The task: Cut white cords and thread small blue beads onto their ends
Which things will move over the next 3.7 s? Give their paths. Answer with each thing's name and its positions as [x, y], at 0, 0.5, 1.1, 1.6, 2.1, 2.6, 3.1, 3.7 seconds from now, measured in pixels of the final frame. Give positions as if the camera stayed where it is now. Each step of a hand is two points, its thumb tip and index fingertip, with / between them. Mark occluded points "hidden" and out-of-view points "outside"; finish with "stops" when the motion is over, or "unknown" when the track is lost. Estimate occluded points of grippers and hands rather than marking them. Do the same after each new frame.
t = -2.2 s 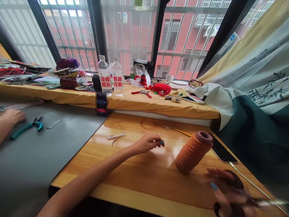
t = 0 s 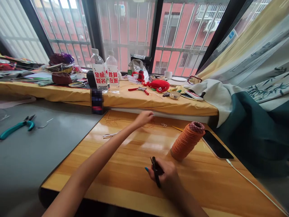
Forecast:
black-handled scissors: [155, 170] [178, 163] [204, 155] [182, 142] [208, 149] [163, 149] [162, 135] [161, 142]
orange thread spool: [187, 141] [188, 139] [182, 137] [174, 128] [177, 131] stops
left hand: [154, 117]/[155, 118] [182, 131]/[181, 135] [155, 134]/[157, 136] [137, 119]/[138, 124] [116, 112]/[117, 116] [108, 117]/[108, 120] [112, 120]/[111, 123] [137, 114]/[139, 117]

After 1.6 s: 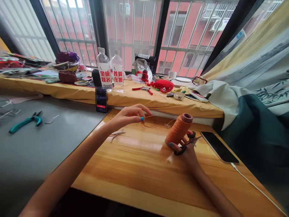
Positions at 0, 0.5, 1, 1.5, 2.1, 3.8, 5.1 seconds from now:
black-handled scissors: [186, 144] [213, 152] [167, 150] [166, 136] [165, 143] [161, 144] [227, 147]
bundle of long white cords: hidden hidden [67, 132] [67, 132] [67, 132] [71, 107] [133, 154]
left hand: [143, 119]/[143, 124] [121, 111]/[122, 115] [113, 116]/[113, 118] [116, 119]/[115, 122] [141, 114]/[143, 116] [72, 110]/[74, 115] [149, 119]/[149, 122]
right hand: [171, 143]/[184, 132] [197, 146]/[203, 145] [160, 144]/[161, 157] [158, 131]/[160, 143] [158, 139]/[159, 150] [154, 143]/[158, 151] [218, 140]/[204, 143]

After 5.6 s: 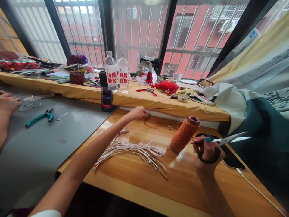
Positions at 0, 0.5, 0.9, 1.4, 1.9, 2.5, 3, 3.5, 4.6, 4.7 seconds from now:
black-handled scissors: [217, 145] [228, 146] [192, 140] [193, 139] [194, 139] [201, 138] [201, 140] [214, 141] [205, 144] [210, 146]
orange thread spool: [184, 134] [184, 134] [185, 135] [185, 135] [186, 135] [186, 137] [188, 139] [191, 141] [191, 140] [194, 141]
left hand: [145, 116]/[144, 119] [160, 111]/[160, 114] [170, 120]/[172, 123] [155, 117]/[156, 118] [168, 117]/[165, 116] [185, 125]/[185, 129] [184, 129]/[184, 132] [178, 131]/[178, 132] [183, 139]/[182, 139] [181, 135]/[179, 136]
right hand: [207, 138]/[196, 143] [217, 136]/[208, 136] [182, 132]/[191, 130] unknown

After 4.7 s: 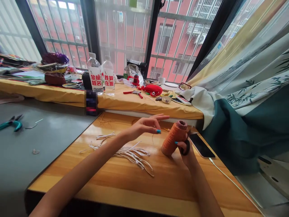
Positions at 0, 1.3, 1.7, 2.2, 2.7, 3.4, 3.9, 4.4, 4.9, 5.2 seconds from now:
black-handled scissors: [186, 140] [165, 145] [165, 145] [163, 148] [162, 147] [178, 146] [178, 146] [182, 148] stops
left hand: [161, 133]/[159, 134] [135, 123]/[136, 124] [134, 124]/[134, 124] [135, 118]/[137, 119] unknown
right hand: [175, 139]/[176, 133] [161, 140]/[159, 152] [160, 140]/[161, 152] [157, 143]/[159, 155] [155, 146]/[158, 157] [166, 143]/[167, 137] [170, 145]/[168, 142] [172, 147]/[175, 149] [167, 146]/[165, 140] [167, 147]/[166, 142]

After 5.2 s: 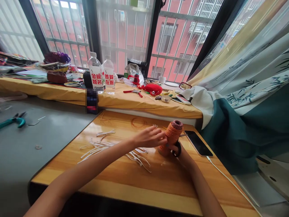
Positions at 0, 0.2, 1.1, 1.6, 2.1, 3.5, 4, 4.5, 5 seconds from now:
black-handled scissors: [177, 146] [178, 146] [191, 142] [169, 146] [187, 152] [158, 147] [155, 151] [154, 153] [178, 144]
orange thread spool: [171, 137] [171, 137] [162, 136] [162, 135] [167, 133] stops
left hand: [162, 139]/[162, 139] [163, 141]/[162, 140] [153, 128]/[154, 131] [138, 117]/[136, 120] [132, 129]/[135, 126] [124, 128]/[126, 131] [132, 118]/[133, 120] [134, 116]/[135, 114] [164, 129]/[165, 134]
right hand: [165, 144]/[164, 140] [166, 145]/[164, 141] [180, 145]/[177, 133] [158, 147]/[161, 140] [180, 149]/[177, 150] [153, 141]/[152, 152] [149, 146]/[151, 157] [147, 149]/[150, 158] [167, 139]/[173, 135]

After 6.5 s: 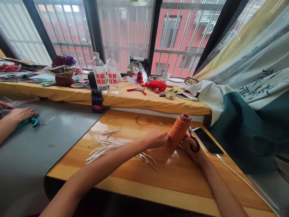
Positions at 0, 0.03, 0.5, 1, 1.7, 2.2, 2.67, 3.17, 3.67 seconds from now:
left hand: [166, 140]/[164, 140] [165, 140]/[163, 140] [166, 142]/[165, 143] [167, 142]/[165, 143] [164, 139]/[161, 140] [171, 144]/[164, 141] [168, 142]/[163, 141] [169, 142]/[164, 141] [159, 128]/[158, 130]
right hand: [184, 138]/[183, 142] [183, 139]/[183, 143] [182, 140]/[185, 144] [183, 139]/[184, 144] [181, 141]/[184, 145] [182, 140]/[182, 144] [181, 140]/[182, 144] [183, 137]/[181, 141] [181, 135]/[181, 135]

